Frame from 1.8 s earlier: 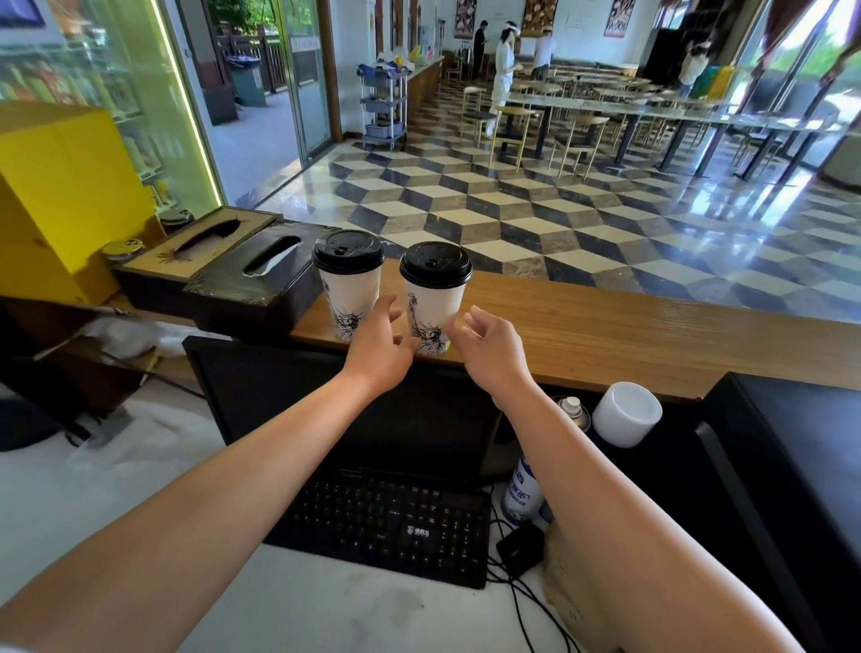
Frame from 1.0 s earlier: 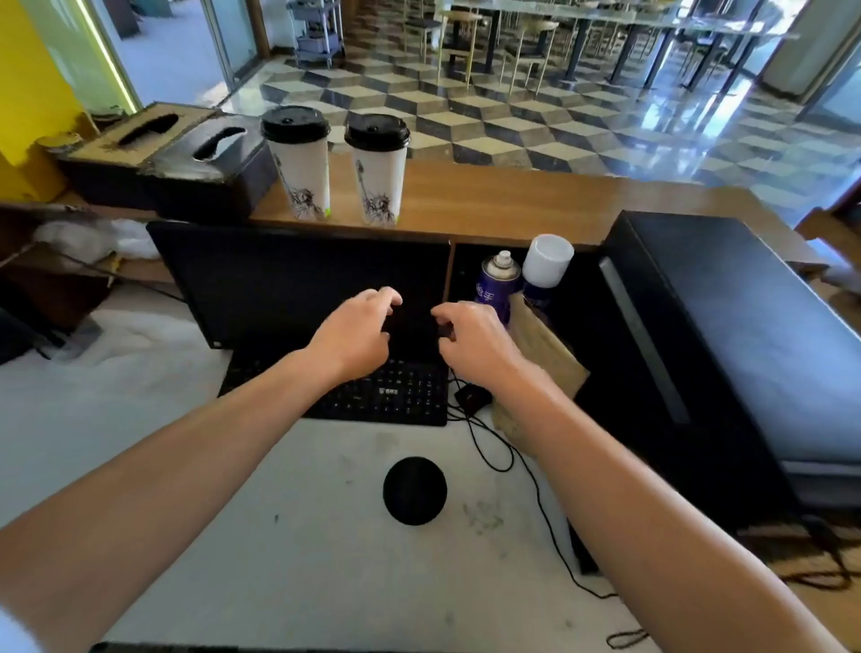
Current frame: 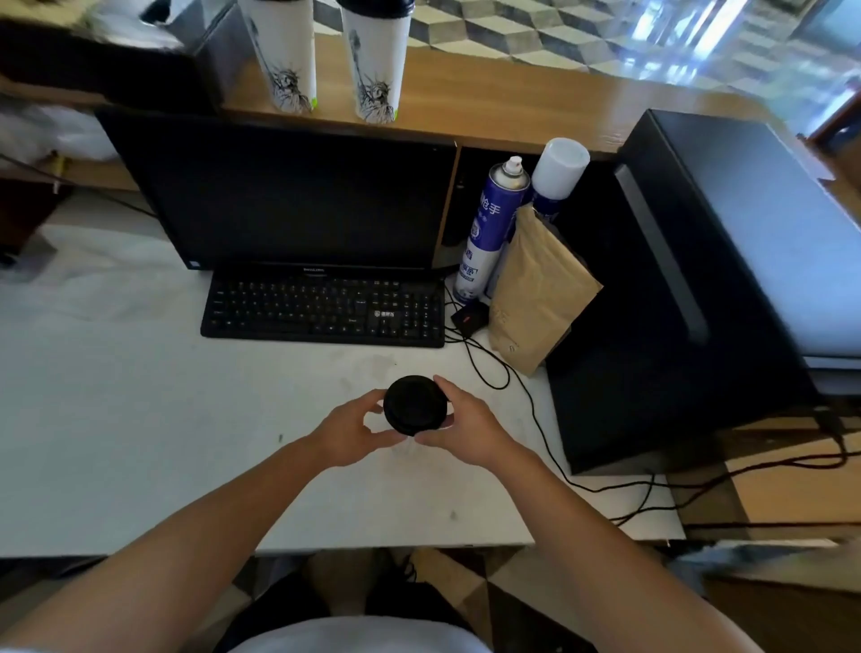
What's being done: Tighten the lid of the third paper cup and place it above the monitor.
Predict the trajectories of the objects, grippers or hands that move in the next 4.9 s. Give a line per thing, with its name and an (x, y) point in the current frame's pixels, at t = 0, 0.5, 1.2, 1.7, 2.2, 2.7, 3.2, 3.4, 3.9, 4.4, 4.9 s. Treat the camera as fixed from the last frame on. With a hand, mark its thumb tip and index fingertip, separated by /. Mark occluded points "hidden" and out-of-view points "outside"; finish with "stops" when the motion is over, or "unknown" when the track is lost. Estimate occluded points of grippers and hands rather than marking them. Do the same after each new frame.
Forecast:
white paper cup with black lid: (414, 407) (248, 452) (270, 407) (278, 403) (287, 409) (311, 422) (322, 425) (323, 427) (325, 430) (319, 434) (317, 433)
left hand: (404, 435)/(400, 394) (261, 477)/(303, 437) (292, 445)/(295, 386) (304, 437)/(295, 371) (302, 436)/(296, 376) (291, 400)/(309, 389) (290, 403)/(312, 402) (289, 412)/(309, 409) (292, 418)/(302, 385) (290, 404)/(302, 407) (285, 406)/(298, 416)
right hand: (415, 438)/(428, 380) (289, 402)/(292, 404) (286, 358)/(320, 389) (326, 339)/(323, 361) (326, 375)/(310, 379) (350, 401)/(334, 400) (362, 402)/(343, 407) (362, 404)/(345, 412) (365, 406)/(353, 413) (358, 421)/(340, 423) (357, 411)/(345, 416)

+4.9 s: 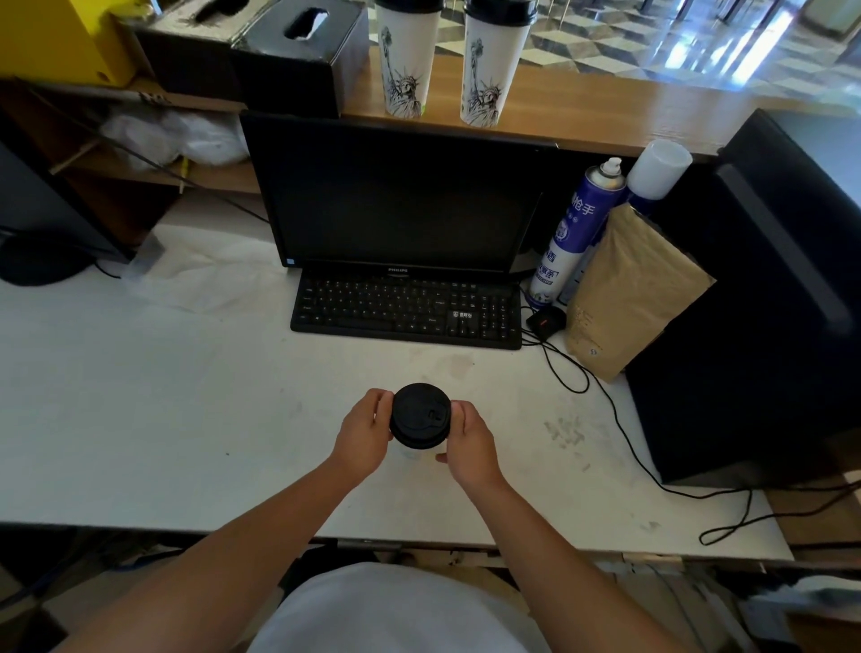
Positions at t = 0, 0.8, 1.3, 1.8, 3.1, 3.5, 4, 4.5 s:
white paper cup with black lid: (420, 420) (410, 416) (410, 414) (407, 399) (411, 370) (436, 352) (426, 362) (419, 355)
left hand: (386, 392)/(395, 405) (374, 390)/(378, 404) (378, 389)/(382, 398) (374, 377)/(393, 380) (298, 424)/(279, 391) stops
right hand: (455, 402)/(440, 407) (448, 409)/(442, 400) (446, 404)/(444, 396) (442, 396)/(428, 388) (398, 400)/(407, 345) (439, 374)/(436, 337) (429, 382)/(426, 350) (419, 382)/(418, 320)

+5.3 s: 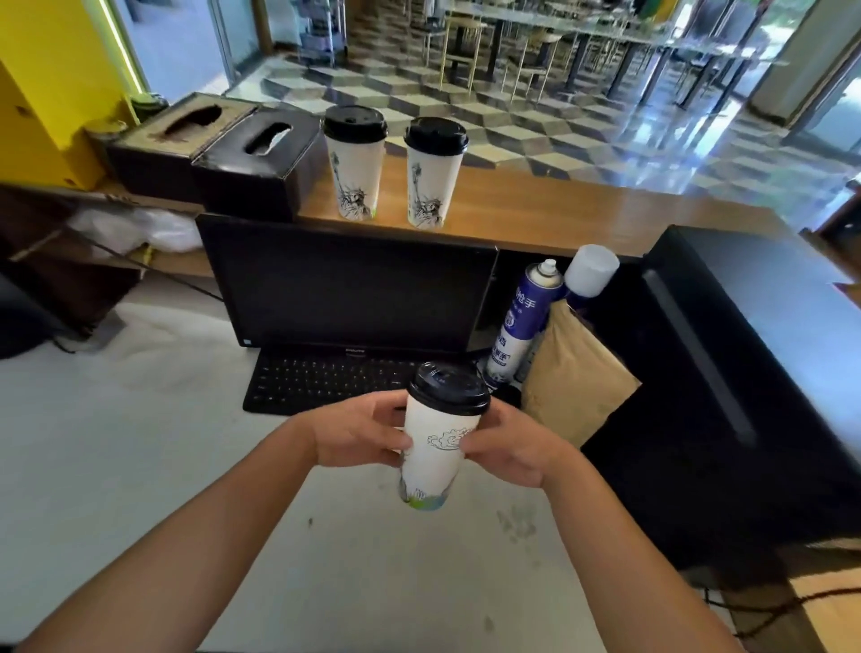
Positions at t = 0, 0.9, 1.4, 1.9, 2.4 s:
white paper cup with black lid: (437, 435) (499, 255) (520, 187) (510, 184) (512, 184)
left hand: (416, 449)/(444, 416) (486, 287)/(472, 219) (500, 218)/(487, 161) (493, 213)/(483, 161) (499, 213)/(481, 168)
right hand: (451, 449)/(428, 403) (520, 261)/(523, 232) (537, 198)/(546, 171) (521, 204)/(527, 183) (524, 205)/(517, 210)

